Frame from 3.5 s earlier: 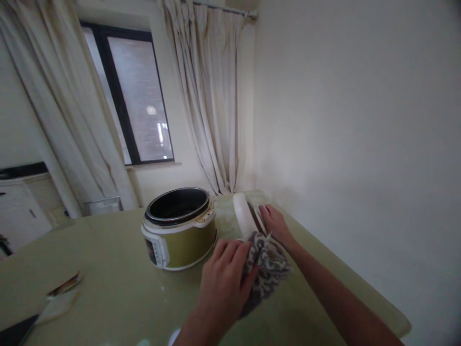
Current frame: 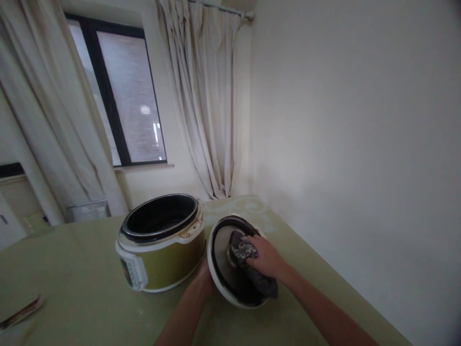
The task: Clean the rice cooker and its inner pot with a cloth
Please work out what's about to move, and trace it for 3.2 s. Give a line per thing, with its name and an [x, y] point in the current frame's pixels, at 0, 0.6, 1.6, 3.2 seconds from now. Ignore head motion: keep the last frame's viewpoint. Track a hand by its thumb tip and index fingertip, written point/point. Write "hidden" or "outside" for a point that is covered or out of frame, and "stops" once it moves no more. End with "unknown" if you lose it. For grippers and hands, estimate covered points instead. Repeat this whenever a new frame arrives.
grey patterned cloth: [252, 264] [222, 281] [226, 239] [239, 294]
white and brown rice cooker lid: [238, 261] [239, 265] [239, 265] [242, 272]
left hand: [214, 237]/[229, 240] [201, 258]/[201, 244] [201, 262]/[203, 250] [201, 268]/[205, 256]
right hand: [248, 261]/[243, 241] [223, 296]/[210, 272] [221, 268]/[222, 276] [246, 306]/[239, 296]

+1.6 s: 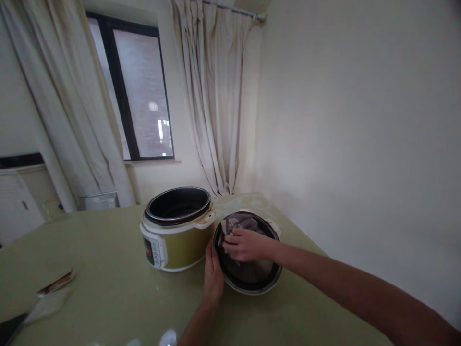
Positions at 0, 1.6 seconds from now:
grey patterned cloth: [236, 229] [249, 276]
right hand: [232, 253]/[233, 261] [255, 287]/[248, 278]

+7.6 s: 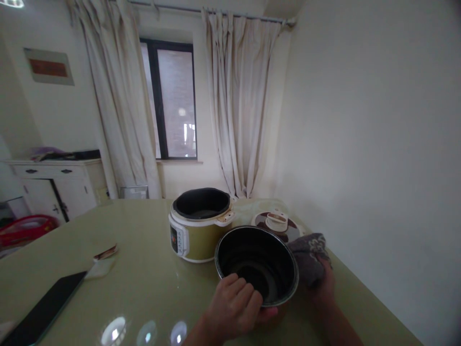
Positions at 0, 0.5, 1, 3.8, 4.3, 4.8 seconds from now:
grey patterned cloth: hidden [292, 253] [259, 238] [210, 254] [250, 216] [219, 245]
golden inner pot with black interior: [256, 269] [249, 270] [225, 254] [230, 261] [230, 256] [234, 271]
left hand: [273, 304]/[253, 308] [264, 310]/[244, 310] [228, 268]/[217, 276] [213, 243]/[216, 248] [209, 256]/[210, 269] [218, 258]/[216, 260]

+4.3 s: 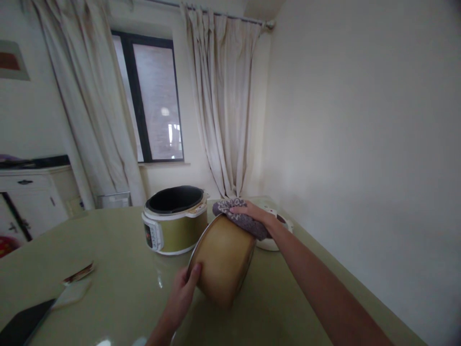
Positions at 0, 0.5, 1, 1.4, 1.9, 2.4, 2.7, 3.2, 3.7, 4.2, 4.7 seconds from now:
grey patterned cloth: [241, 216] [210, 250] [234, 228] [260, 212] [223, 239] [238, 218] [237, 220] [212, 257] [239, 214] [233, 221] [211, 247]
golden inner pot with black interior: [223, 259] [227, 274] [230, 262] [232, 255] [232, 268] [226, 262] [221, 268] [226, 273] [225, 256] [222, 265] [224, 268]
left hand: [200, 262]/[202, 276] [209, 263]/[207, 265] [215, 263]/[215, 280] [215, 266]/[218, 277] [217, 270]/[216, 288] [204, 277]/[204, 276] [199, 277]/[200, 290] [206, 275]/[207, 279] [204, 273]/[206, 279] [202, 278]/[201, 295] [206, 270]/[207, 288]
right hand: [229, 212]/[229, 212] [200, 273]/[196, 251] [232, 233]/[221, 204] [258, 224]/[243, 191] [213, 252]/[212, 218] [221, 214]/[222, 211] [221, 214]/[222, 211] [206, 270]/[203, 247] [221, 207]/[223, 204] [215, 219]/[218, 212] [206, 259]/[205, 239]

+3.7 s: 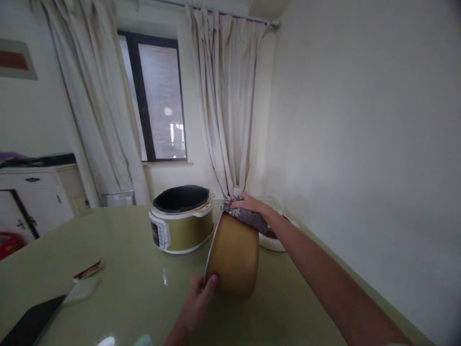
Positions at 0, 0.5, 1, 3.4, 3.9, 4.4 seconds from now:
grey patterned cloth: [246, 214] [240, 221] [220, 246] [212, 251] [231, 228] hidden
golden inner pot with black interior: [233, 256] [230, 265] [232, 268] [229, 264] [229, 256] [228, 247]
left hand: [213, 272]/[214, 278] [211, 278]/[209, 295] [215, 269]/[215, 287] [223, 278]/[213, 273] [225, 273]/[219, 270] [218, 269]/[215, 270]
right hand: [228, 207]/[230, 204] [223, 219]/[225, 212] [216, 259]/[214, 239] [208, 276]/[207, 247] [218, 228]/[220, 219] unknown

